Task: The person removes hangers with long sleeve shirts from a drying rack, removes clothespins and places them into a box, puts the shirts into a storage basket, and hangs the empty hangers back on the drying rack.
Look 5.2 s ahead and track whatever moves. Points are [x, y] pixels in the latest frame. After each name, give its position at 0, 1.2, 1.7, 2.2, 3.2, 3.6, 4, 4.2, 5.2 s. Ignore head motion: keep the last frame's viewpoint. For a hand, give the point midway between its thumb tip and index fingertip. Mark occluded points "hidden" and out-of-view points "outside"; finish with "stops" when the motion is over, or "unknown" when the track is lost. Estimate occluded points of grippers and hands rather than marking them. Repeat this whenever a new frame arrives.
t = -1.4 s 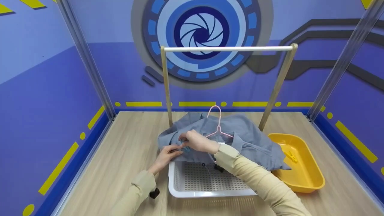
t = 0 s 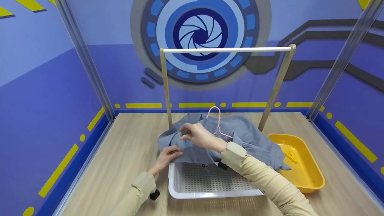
teal clothespin: [183, 136] [214, 119] [229, 116] [249, 116] [284, 133] [286, 141] [285, 151] [285, 154] hidden
right hand: [182, 137] [213, 122] [228, 119] [248, 118] [280, 131] [283, 140] [283, 151] [284, 155] [288, 160]

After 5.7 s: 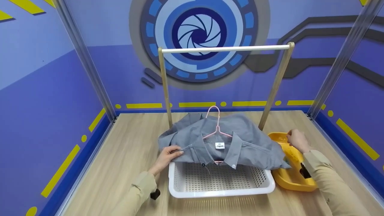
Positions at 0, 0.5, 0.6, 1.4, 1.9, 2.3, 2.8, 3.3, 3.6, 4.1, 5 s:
pink clothes hanger: [218, 131] [218, 131] [218, 131] [218, 131] [218, 130] [217, 130] [215, 130] [214, 130] [214, 129] [214, 127] [212, 124]
right hand: [288, 139] [268, 131] [265, 134] [255, 148] [255, 150] [255, 148] [252, 148] [249, 146] [248, 145] [248, 143] [241, 135]

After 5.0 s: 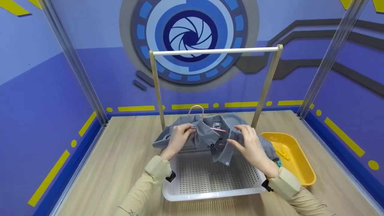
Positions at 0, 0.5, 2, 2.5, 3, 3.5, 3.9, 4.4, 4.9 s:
pink clothes hanger: [205, 125] [205, 124] [201, 121] [200, 120] [201, 120] [202, 122] [201, 122] [198, 119] [200, 119]
left hand: [198, 131] [200, 130] [195, 126] stops
right hand: [233, 136] [235, 132] [252, 135] [253, 128] [253, 133] [256, 135] [256, 134] [256, 128] [253, 127]

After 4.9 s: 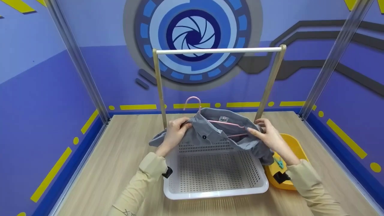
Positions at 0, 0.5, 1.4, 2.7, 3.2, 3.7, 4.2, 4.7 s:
pink clothes hanger: [202, 118] [201, 119] [198, 114] [192, 111] [192, 111] [192, 112] [192, 113] [194, 115]
left hand: [195, 126] [194, 123] [190, 119] [188, 120] [188, 122] stops
right hand: [254, 127] [256, 136] [257, 132] [257, 122] [255, 125] [236, 135] [229, 144] [237, 145]

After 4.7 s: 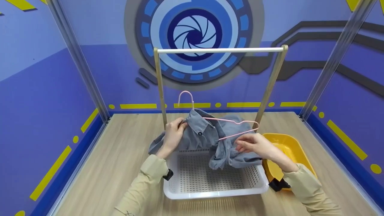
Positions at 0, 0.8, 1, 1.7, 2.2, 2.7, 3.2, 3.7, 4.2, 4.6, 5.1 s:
pink clothes hanger: [194, 115] [197, 116] [198, 117] [199, 120] [201, 122] [206, 121] [221, 120] [236, 118] [249, 117] [259, 117] [267, 115]
left hand: [190, 125] [192, 125] [192, 126] [193, 129] [194, 130] [197, 130] [193, 127] [190, 123] [188, 122] [183, 121] [182, 120]
right hand: [238, 145] [226, 124] [222, 123] [218, 129] [224, 131] [230, 132] [242, 131] [256, 131] [267, 129] [278, 130] [285, 128]

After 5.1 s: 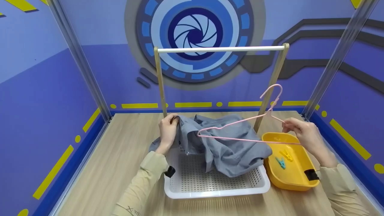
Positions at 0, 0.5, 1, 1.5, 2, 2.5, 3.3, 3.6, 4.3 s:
pink clothes hanger: [268, 115] [275, 105] [275, 103] stops
left hand: [182, 119] [188, 120] [206, 122] [222, 131] [230, 142] [239, 155] [232, 172] [230, 159] [214, 138]

